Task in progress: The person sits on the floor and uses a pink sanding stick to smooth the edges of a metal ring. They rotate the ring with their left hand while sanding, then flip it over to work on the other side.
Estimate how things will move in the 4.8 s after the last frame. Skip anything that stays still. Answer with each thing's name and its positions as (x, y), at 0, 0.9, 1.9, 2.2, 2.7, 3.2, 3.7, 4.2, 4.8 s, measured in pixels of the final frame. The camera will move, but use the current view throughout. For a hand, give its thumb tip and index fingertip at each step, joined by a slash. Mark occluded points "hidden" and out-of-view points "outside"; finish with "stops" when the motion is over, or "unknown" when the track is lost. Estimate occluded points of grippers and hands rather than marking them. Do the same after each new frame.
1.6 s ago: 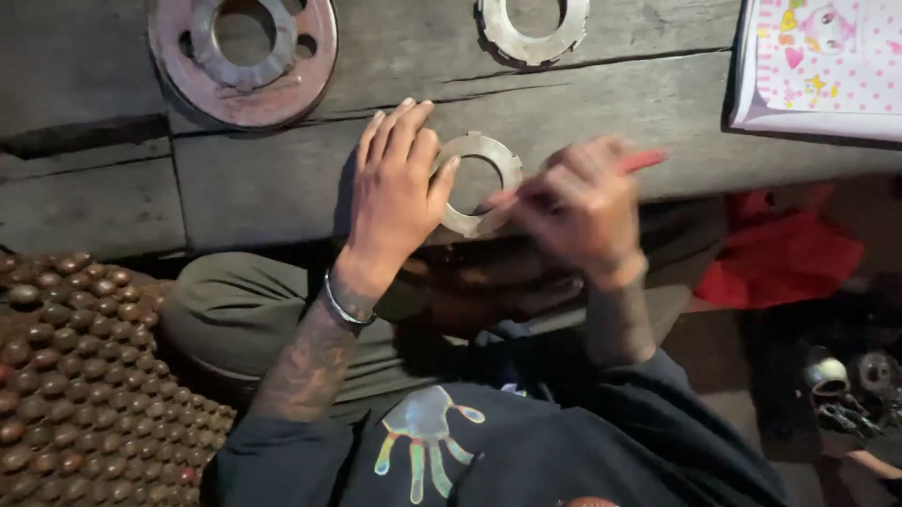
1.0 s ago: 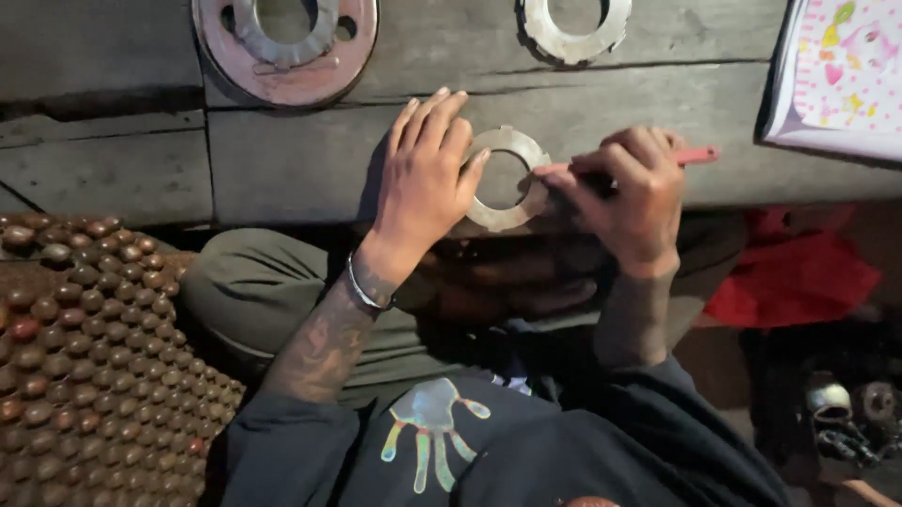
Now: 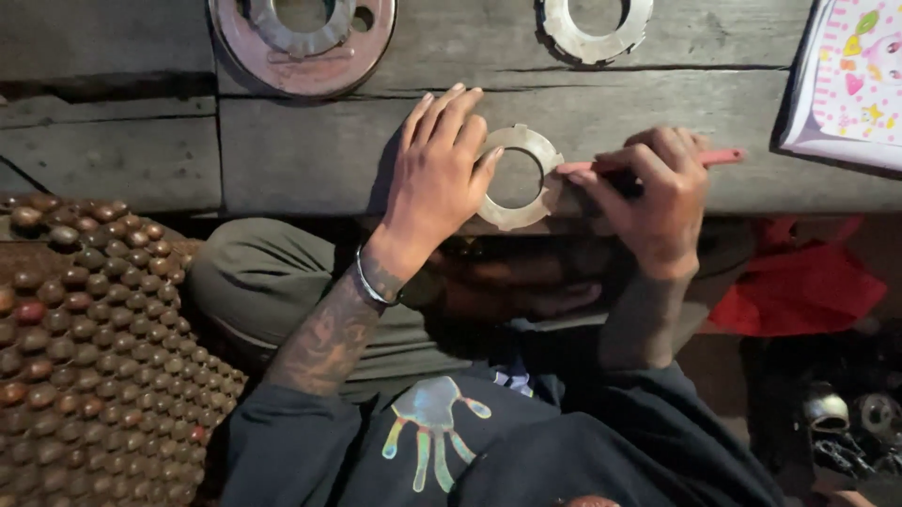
pink sanding stick: (650, 163) (596, 197) (625, 176) (618, 178) (599, 183) (594, 181) (592, 184) (576, 195) (576, 194)
right hand: (570, 170)/(604, 165) (517, 219)/(551, 216) (549, 190)/(575, 187) (544, 195)/(569, 190) (525, 204)/(548, 192) (522, 204)/(543, 193) (517, 212)/(544, 194) (503, 225)/(529, 214) (504, 220)/(528, 213)

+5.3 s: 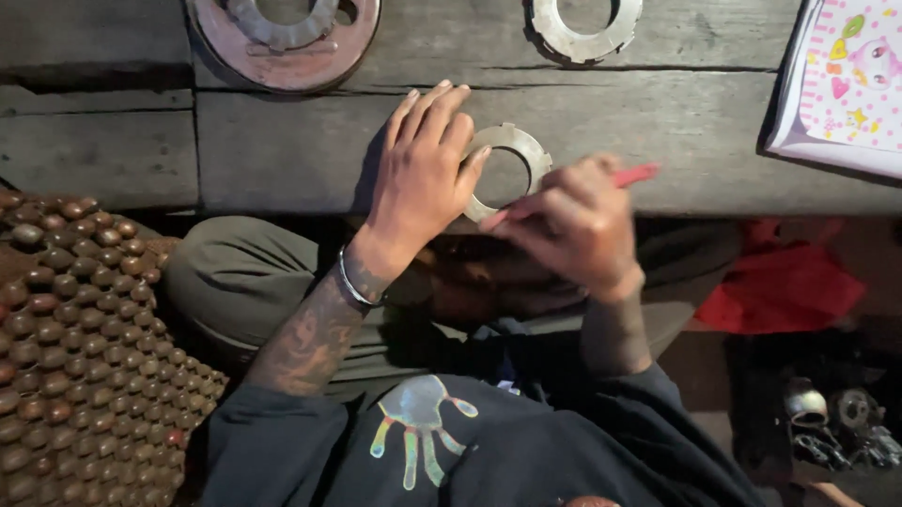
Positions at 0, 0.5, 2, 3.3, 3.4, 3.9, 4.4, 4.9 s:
pink sanding stick: (569, 197) (611, 178) (612, 178) (596, 192) (639, 175) (580, 205) (651, 173) (584, 204)
right hand: (495, 223)/(521, 214) (525, 192)/(561, 190) (534, 203)/(565, 195) (518, 216)/(549, 208) (558, 190)/(589, 184) (508, 234)/(532, 223) (570, 184)/(598, 178) (510, 224)/(530, 217)

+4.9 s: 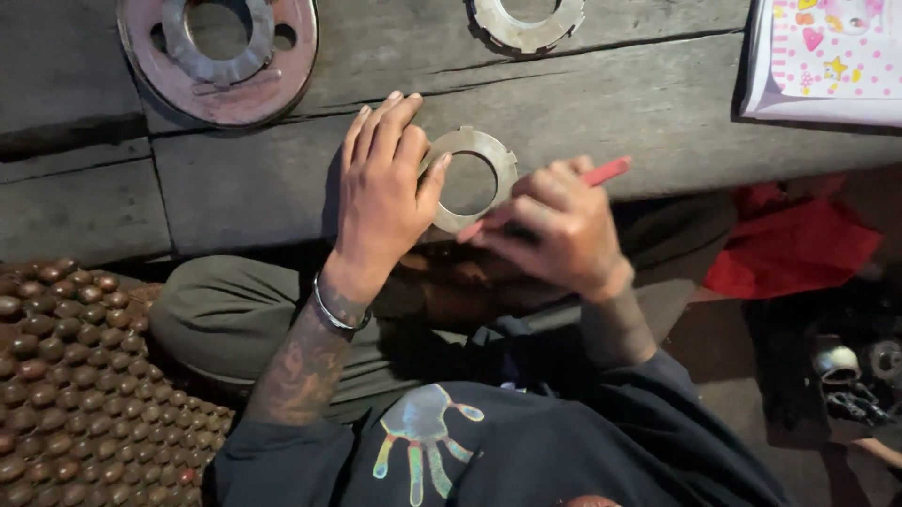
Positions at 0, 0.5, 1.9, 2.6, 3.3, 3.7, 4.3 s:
pink sanding stick: (544, 200) (568, 189) (550, 206) (536, 216) (530, 218) (566, 191) (563, 194)
right hand: (473, 229)/(491, 221) (487, 212)/(522, 209) (478, 233)/(500, 226) (460, 242)/(485, 230) (457, 242)/(476, 234) (489, 208)/(513, 200) (495, 213)/(516, 202)

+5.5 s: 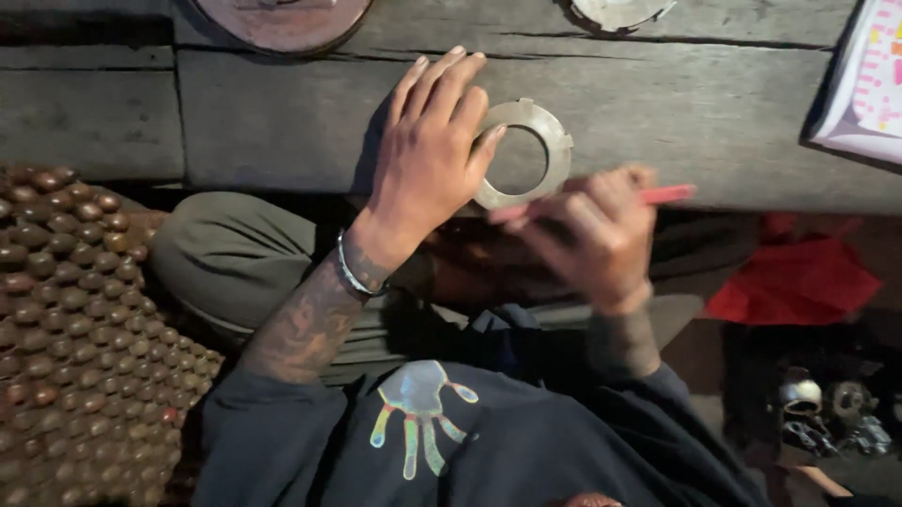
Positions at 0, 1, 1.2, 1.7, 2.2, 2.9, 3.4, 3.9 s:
pink sanding stick: (592, 204) (618, 195) (597, 210) (649, 179) (627, 194) (624, 202) (607, 205) (646, 194)
right hand: (512, 218)/(536, 209) (539, 205)/(567, 196) (511, 224)/(537, 217) (563, 185)/(603, 179) (552, 201)/(575, 205) (544, 214)/(564, 206) (531, 218)/(550, 210) (556, 201)/(585, 195)

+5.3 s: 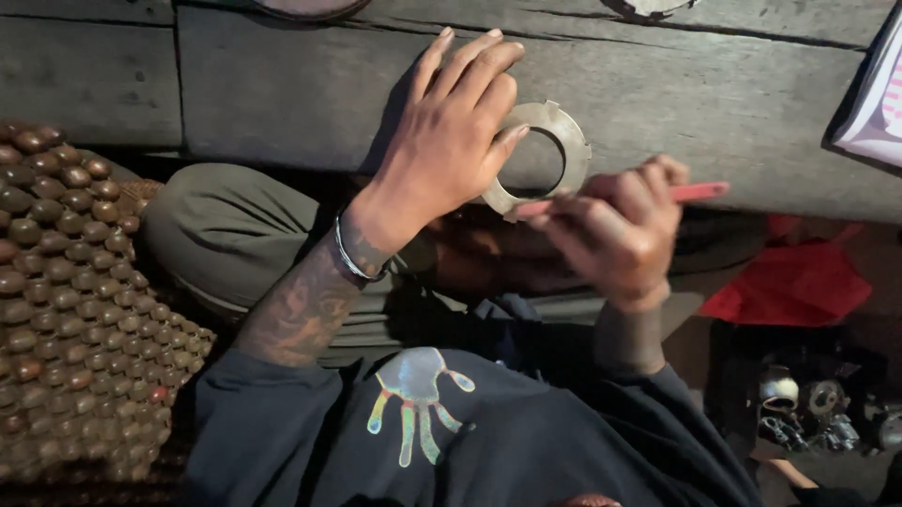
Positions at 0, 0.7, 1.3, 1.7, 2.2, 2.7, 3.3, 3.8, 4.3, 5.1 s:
flat metal ring with tabs: (530, 161) (537, 160) (537, 157) (536, 157) (539, 154) (537, 156) (539, 158) (538, 159) (551, 158) (566, 131)
pink sanding stick: (622, 199) (641, 188) (626, 193) (660, 181) (628, 193) (663, 182) (686, 169) (723, 178) (727, 191) (550, 256)
left hand: (525, 127)/(510, 90) (517, 142)/(539, 106) (503, 144)/(535, 107) (501, 145)/(533, 106) (498, 179)/(540, 102) (496, 179)/(537, 105) (498, 181)/(539, 105) (492, 178)/(542, 107) (507, 155)/(544, 106) (520, 129)/(557, 84)
right hand: (527, 207)/(555, 201) (546, 193)/(578, 193) (524, 200)/(559, 195) (567, 187)/(596, 183) (536, 206)/(557, 194) (565, 193)/(596, 191) (597, 178)/(626, 166) (694, 201)/(721, 154) (717, 205)/(723, 169) (541, 281)/(535, 275)

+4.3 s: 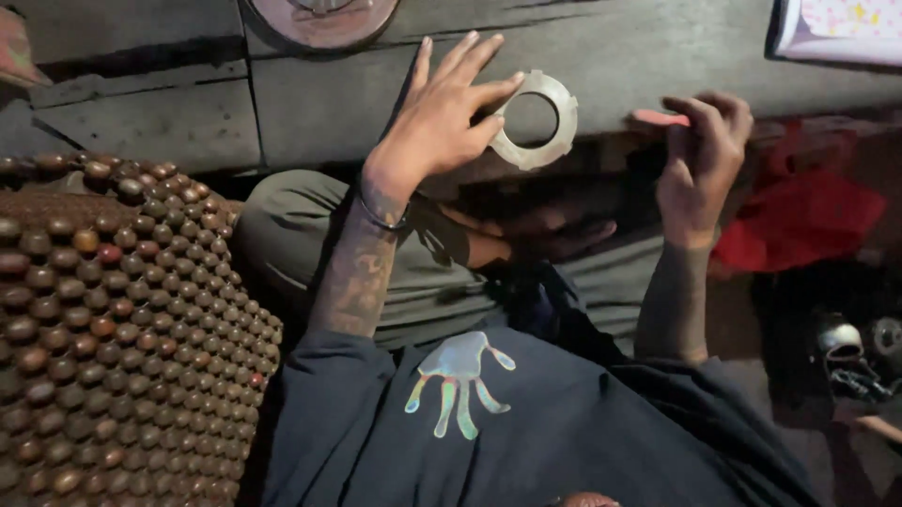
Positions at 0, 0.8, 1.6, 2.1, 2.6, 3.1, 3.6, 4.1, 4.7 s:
flat metal ring with tabs: (531, 120) (542, 99) (536, 110) (539, 130) (510, 109) (544, 109) (476, 118) (455, 131) (507, 101)
pink sanding stick: (676, 121) (547, 216) (574, 198) (524, 213) (523, 231) (608, 206) (626, 43) (579, 118) (568, 79)
left hand: (496, 120)/(520, 79) (504, 101)/(529, 63) (518, 91)/(520, 83) (522, 105)/(536, 85) (487, 77)/(500, 55) (510, 106)/(518, 80) (423, 148)/(444, 94) (390, 109)/(403, 82) (477, 158)/(516, 70)
right hand: (673, 137)/(667, 102) (543, 240)/(537, 235) (574, 211)/(553, 207) (539, 226)/(528, 217) (525, 243)/(515, 258) (605, 218)/(580, 223) (593, 80)/(590, 32) (538, 135)/(519, 107) (539, 82)/(523, 59)

